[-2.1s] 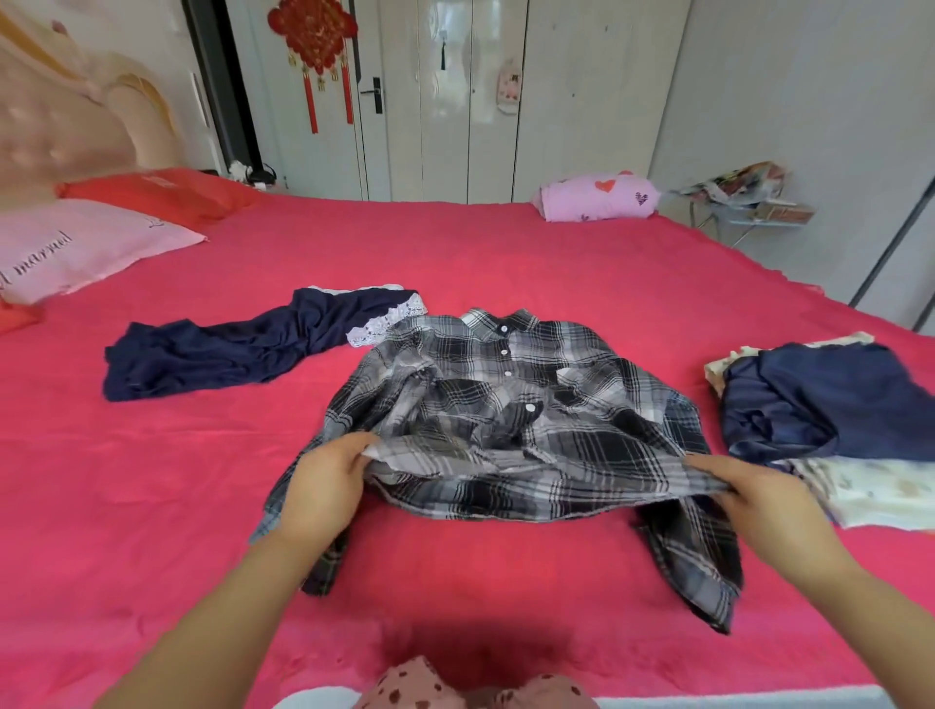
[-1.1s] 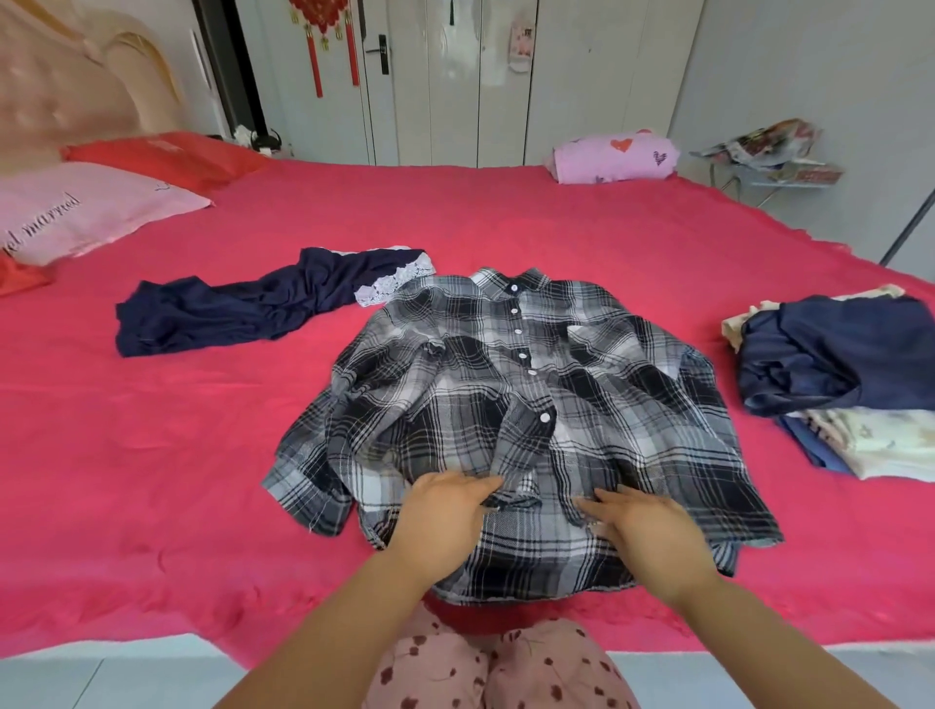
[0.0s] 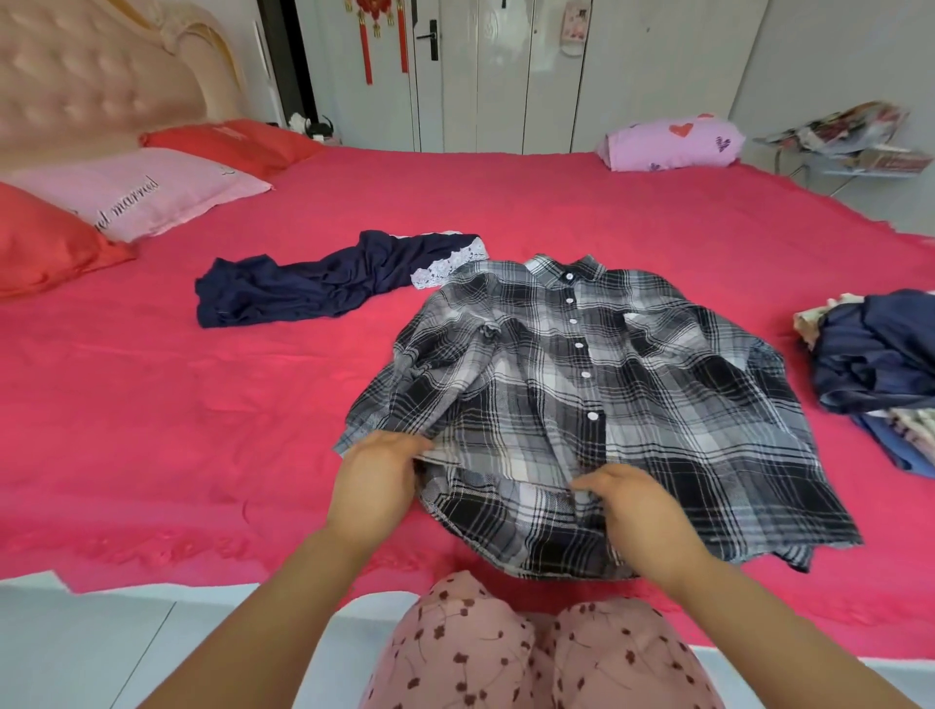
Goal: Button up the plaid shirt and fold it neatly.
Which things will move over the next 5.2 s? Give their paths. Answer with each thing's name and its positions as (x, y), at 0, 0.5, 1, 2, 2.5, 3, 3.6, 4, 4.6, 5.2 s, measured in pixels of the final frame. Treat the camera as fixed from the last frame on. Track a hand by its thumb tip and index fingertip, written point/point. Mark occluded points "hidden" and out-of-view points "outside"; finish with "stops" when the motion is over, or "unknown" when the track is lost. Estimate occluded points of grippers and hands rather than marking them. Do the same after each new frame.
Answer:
black and grey plaid shirt: (592, 412) (594, 416) (579, 406) (548, 355) (593, 389) (580, 372) (554, 349) (527, 335) (534, 341) (579, 382)
left hand: (397, 460)/(428, 438) (353, 512)/(382, 510) (368, 430)/(358, 446) (495, 146)/(485, 132) (595, 362)/(600, 339) (474, 350)/(473, 332) (460, 335)/(459, 300) (400, 320)/(406, 320) (439, 327)/(438, 307) (517, 389)/(518, 352)
right hand: (621, 499)/(568, 464) (654, 526)/(607, 520) (535, 462)/(507, 434) (545, 249)/(501, 269) (640, 357)/(624, 359) (581, 339)/(586, 325) (511, 293)/(513, 292) (483, 279)/(490, 283) (488, 297)/(486, 286) (604, 369)/(596, 355)

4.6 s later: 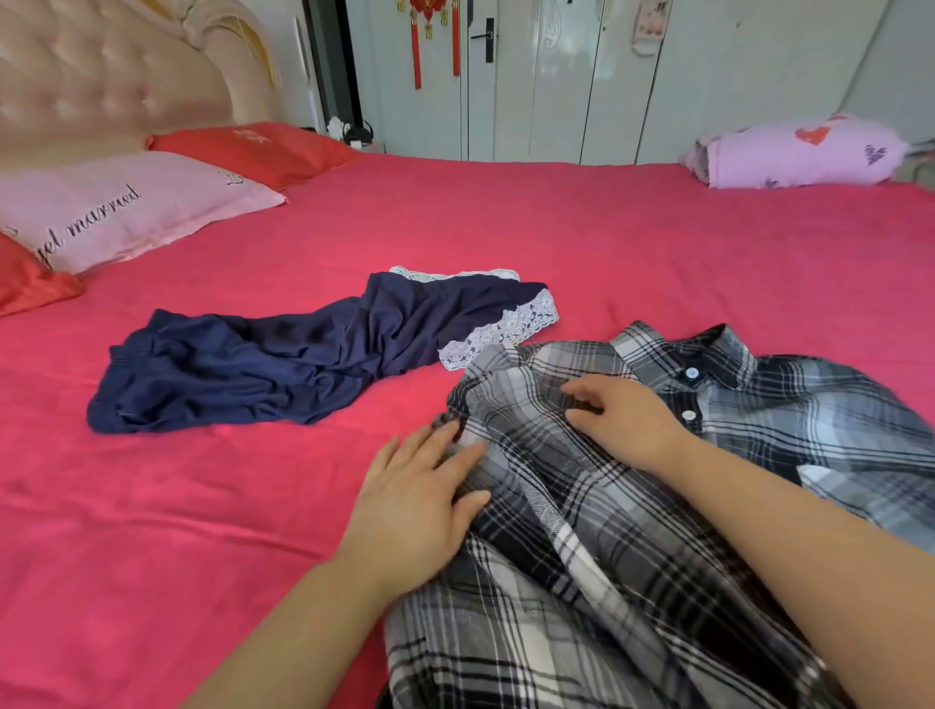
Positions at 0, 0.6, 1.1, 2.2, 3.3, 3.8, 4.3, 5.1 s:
black and grey plaid shirt: (665, 526) (804, 696) outside outside outside outside outside hidden
left hand: (480, 486)/(480, 434) outside/(651, 594) (540, 677)/(525, 580) outside outside outside unknown
right hand: (569, 413)/(563, 386) (855, 655)/(817, 597) outside/(839, 642) outside outside outside unknown

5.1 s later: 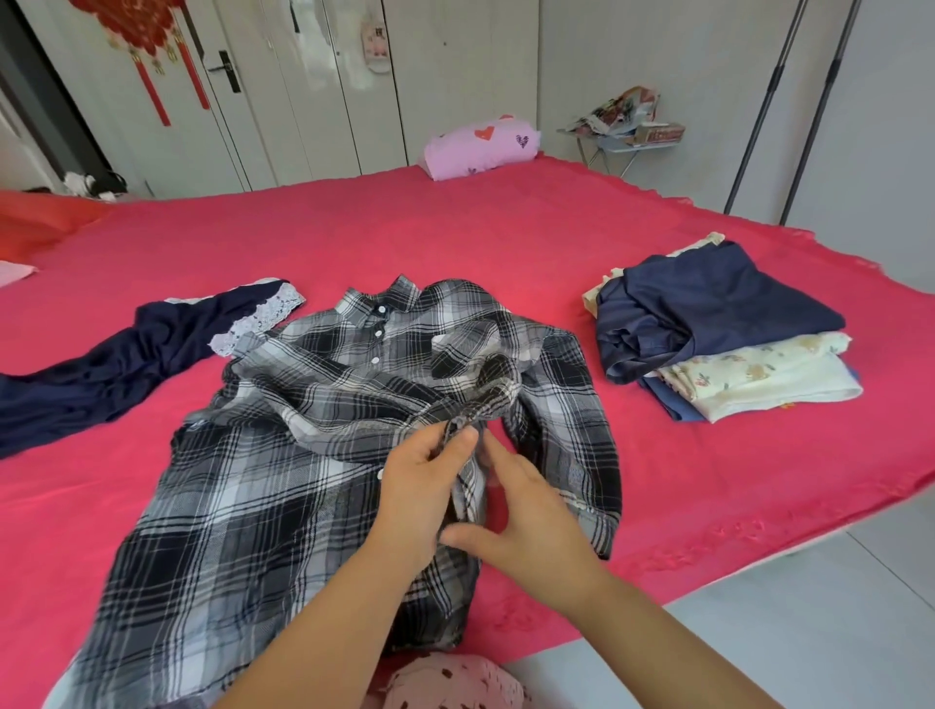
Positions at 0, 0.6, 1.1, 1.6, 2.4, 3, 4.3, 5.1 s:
black and grey plaid shirt: (358, 468) (368, 470) (376, 440) (341, 403) (376, 403) (362, 377) (367, 427) (367, 469)
left hand: (471, 429)/(485, 433) (547, 520)/(550, 501) (543, 512)/(535, 446) (431, 441)/(444, 433) unknown
right hand: (437, 524)/(477, 419) (596, 493)/(612, 473) (637, 351)/(630, 357) (359, 302)/(341, 301) (490, 306)/(494, 337) (480, 254)/(474, 258) (418, 365)/(420, 346) (566, 481)/(551, 438)

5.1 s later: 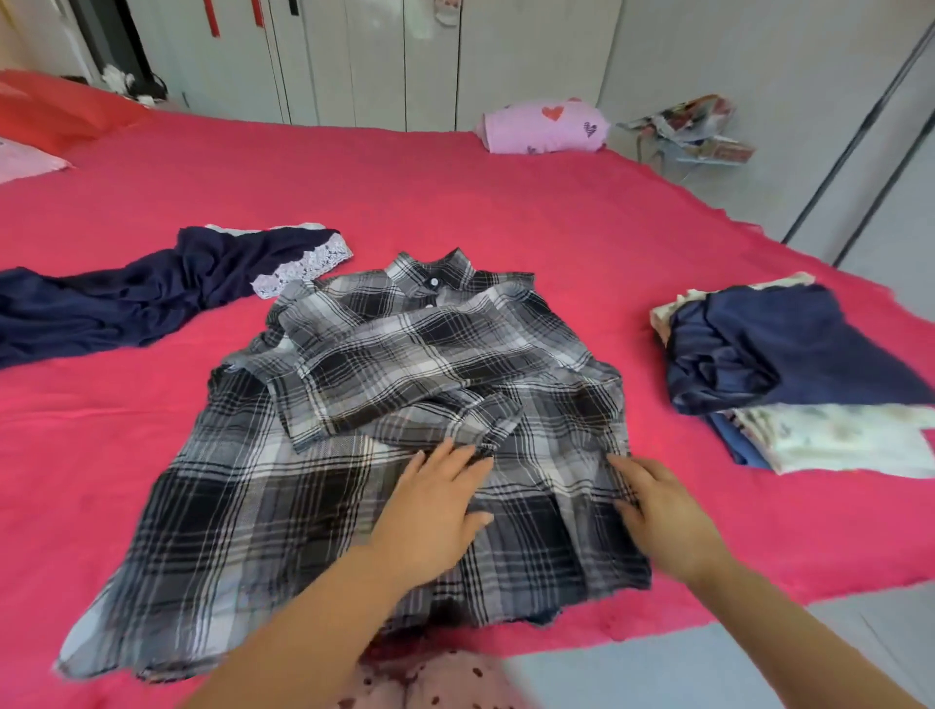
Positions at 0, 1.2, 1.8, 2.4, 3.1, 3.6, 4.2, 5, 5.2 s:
black and grey plaid shirt: (416, 453) (427, 467) (427, 443) (433, 381) (461, 382) (413, 379) (306, 394) (297, 440) (293, 457)
left hand: (492, 501)/(492, 441) (464, 519)/(472, 473) (467, 423)/(457, 386) (612, 346)/(566, 320) (553, 333)/(566, 313) (443, 275)/(449, 251) (202, 322)/(234, 292) (246, 490)/(247, 430) (224, 605)/(240, 496)
right hand: (620, 505)/(608, 457) (693, 540)/(669, 506) (611, 462)/(633, 437) (606, 441)/(626, 409) (619, 449)/(628, 403) (412, 393)/(430, 336) (207, 446)/(208, 420) (314, 515)/(312, 464) (350, 582)/(346, 498)

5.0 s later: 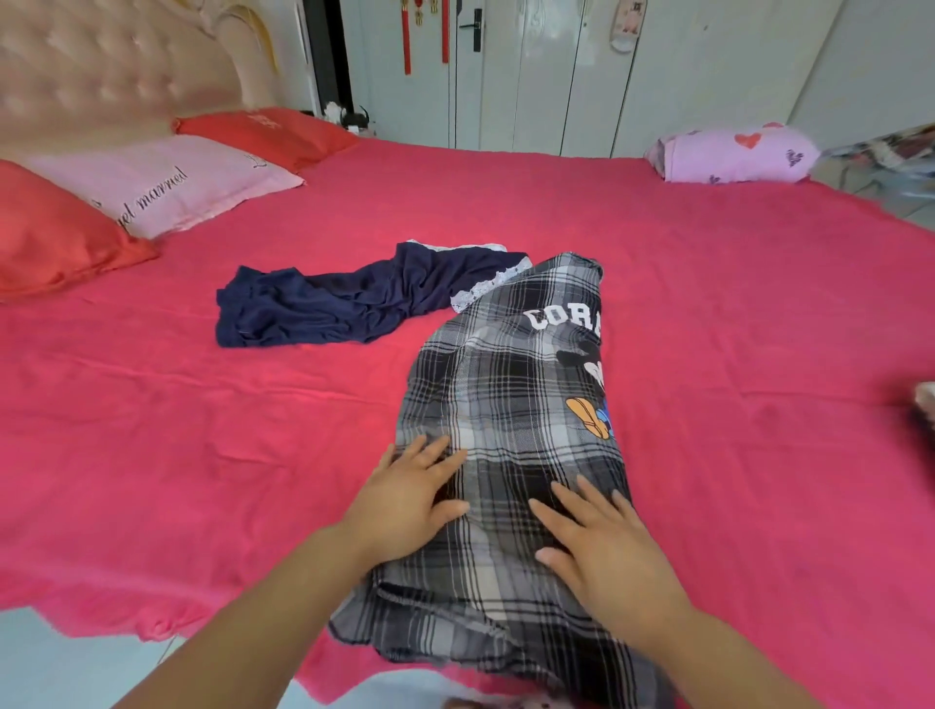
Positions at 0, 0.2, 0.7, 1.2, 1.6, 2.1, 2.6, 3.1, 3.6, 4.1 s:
black and grey plaid shirt: (514, 460) (516, 478) (518, 499) (516, 502) (512, 499) (535, 514) (527, 540) (529, 527) (524, 447) (536, 389)
left hand: (465, 498)/(464, 439) (447, 606)/(460, 503) (365, 566)/(428, 526) (412, 683)/(457, 551) (385, 600)/(455, 550) (380, 596)/(455, 564) (370, 619)/(358, 568) (469, 495)/(456, 438) (479, 440)/(461, 394) (513, 334)/(508, 305)
right hand: (533, 541)/(526, 487) (571, 624)/(561, 532) (644, 625)/(589, 581) (688, 628)/(592, 570) (623, 623)/(554, 583) (665, 613)/(631, 614) (703, 680)/(634, 649) (605, 520)/(592, 469) (576, 451)/(584, 416) (558, 348)/(561, 320)

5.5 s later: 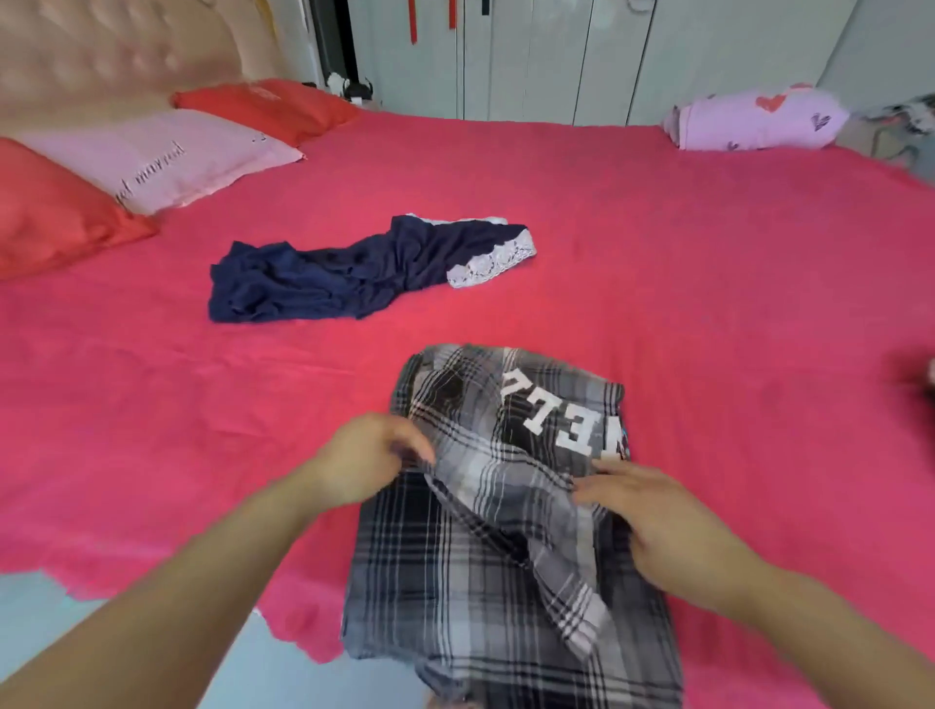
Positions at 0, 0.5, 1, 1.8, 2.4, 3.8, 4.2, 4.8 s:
black and grey plaid shirt: (511, 519) (509, 527) (521, 542) (518, 531) (523, 522) (520, 545) (518, 560) (511, 546)
left hand: (378, 458)/(428, 457) (448, 436)/(423, 393) (439, 471)/(417, 413) (430, 366)/(421, 367) (409, 360)/(399, 373) (418, 498)/(423, 435) (419, 704)/(463, 582) (382, 607)/(463, 567)
right hand: (643, 526)/(559, 487) (531, 508)/(551, 443) (631, 502)/(602, 469) (601, 397)/(598, 391) (624, 383)/(611, 385) (576, 546)/(563, 489) outside/(590, 663) (656, 656)/(574, 609)

